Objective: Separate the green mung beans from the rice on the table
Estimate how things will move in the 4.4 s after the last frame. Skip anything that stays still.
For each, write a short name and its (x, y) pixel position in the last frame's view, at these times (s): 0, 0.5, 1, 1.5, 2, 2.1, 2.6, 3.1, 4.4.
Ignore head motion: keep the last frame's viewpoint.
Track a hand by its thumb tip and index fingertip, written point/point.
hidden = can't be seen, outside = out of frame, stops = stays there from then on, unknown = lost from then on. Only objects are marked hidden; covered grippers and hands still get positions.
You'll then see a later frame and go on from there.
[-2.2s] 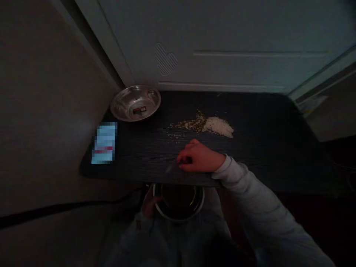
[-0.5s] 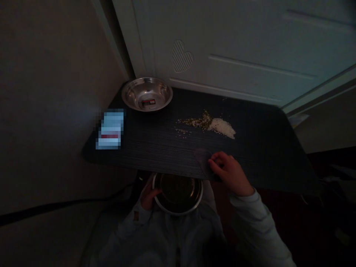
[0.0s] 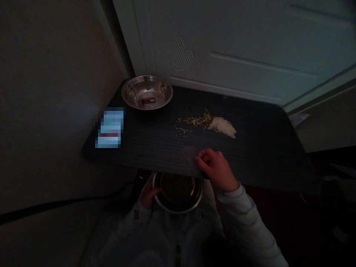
clear plastic scraper card: (192, 159) (184, 160) (180, 160) (175, 159) (173, 160) (172, 160) (170, 162) (168, 165) (183, 143)
right hand: (196, 158)/(198, 159) (190, 159)/(190, 157) (184, 158)/(185, 156) (180, 157)/(182, 155) (178, 158)/(178, 155) (178, 159)/(178, 155) (175, 160)/(174, 156) (175, 162)/(173, 158) (188, 144)/(185, 144)

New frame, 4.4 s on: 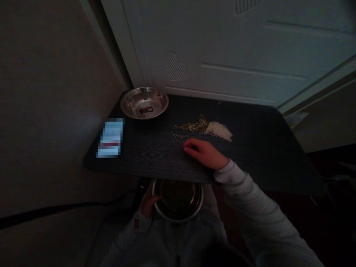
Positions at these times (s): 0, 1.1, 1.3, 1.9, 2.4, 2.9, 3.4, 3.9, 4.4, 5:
clear plastic scraper card: (180, 149) (183, 136) (182, 136) (182, 136) (179, 139) (177, 141) (178, 142) (178, 145) (176, 154) (175, 163)
right hand: (185, 149)/(183, 150) (188, 132)/(184, 131) (188, 132)/(184, 131) (188, 133)/(184, 132) (185, 137)/(181, 136) (183, 140)/(180, 139) (185, 141)/(182, 142) (183, 144)/(180, 144) (181, 152)/(179, 152) (180, 159)/(179, 159)

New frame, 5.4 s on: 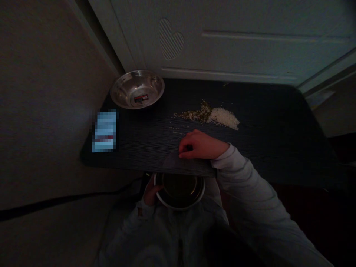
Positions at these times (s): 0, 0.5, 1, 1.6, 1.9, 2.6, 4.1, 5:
clear plastic scraper card: (174, 161) (174, 166) (174, 166) (167, 154) (164, 152) (174, 135) (207, 136) (223, 127)
right hand: (179, 157)/(181, 156) (180, 162)/(182, 160) (179, 162)/(183, 160) (173, 152)/(176, 151) (170, 150)/(169, 149) (179, 131)/(177, 132) (212, 137)/(211, 138) (229, 124)/(229, 122)

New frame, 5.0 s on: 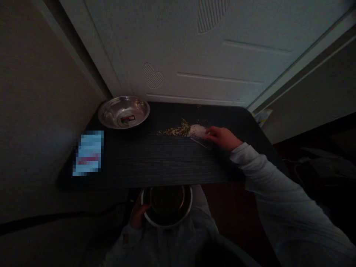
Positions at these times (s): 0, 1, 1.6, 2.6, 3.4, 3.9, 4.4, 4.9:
clear plastic scraper card: (201, 140) (203, 128) (213, 139) (170, 131) (169, 139) (172, 145) (190, 139) (187, 142)
right hand: (205, 137)/(205, 136) (207, 124)/(206, 124) (214, 134)/(213, 134) (171, 125)/(170, 126) (175, 142)/(171, 143) (181, 142)/(175, 142) (194, 138)/(191, 137) (192, 141)/(187, 140)

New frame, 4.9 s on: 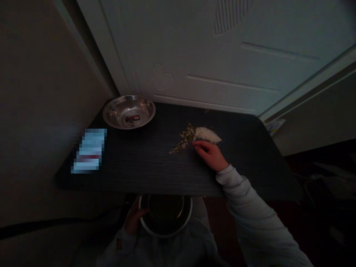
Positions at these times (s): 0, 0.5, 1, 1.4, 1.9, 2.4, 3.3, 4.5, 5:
clear plastic scraper card: (191, 148) (188, 151) (185, 151) (179, 151) (178, 150) (178, 150) (207, 140) (190, 161) (193, 155)
right hand: (196, 148)/(191, 146) (193, 151)/(187, 150) (191, 151)/(185, 149) (186, 151)/(180, 148) (184, 149)/(179, 146) (183, 150)/(177, 147) (212, 142)/(208, 138) (195, 157)/(192, 155) (198, 153)/(195, 151)

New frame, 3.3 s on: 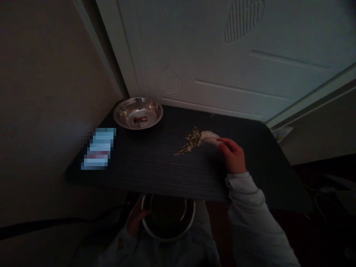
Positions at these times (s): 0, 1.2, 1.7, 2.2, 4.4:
steel bowl of green mung beans: (168, 216) (168, 216) (166, 216) (189, 223) (172, 222)
clear plastic scraper card: (212, 144) (194, 164) (197, 159) (229, 187) (175, 182)
left hand: (150, 208)/(152, 195) (151, 207)/(152, 192) (150, 210)/(152, 196) (170, 212)/(173, 212) (155, 205)/(153, 207)
right hand: (217, 146)/(213, 143) (199, 161)/(196, 158) (203, 156)/(200, 154) (237, 185)/(230, 180) (180, 179)/(178, 174)

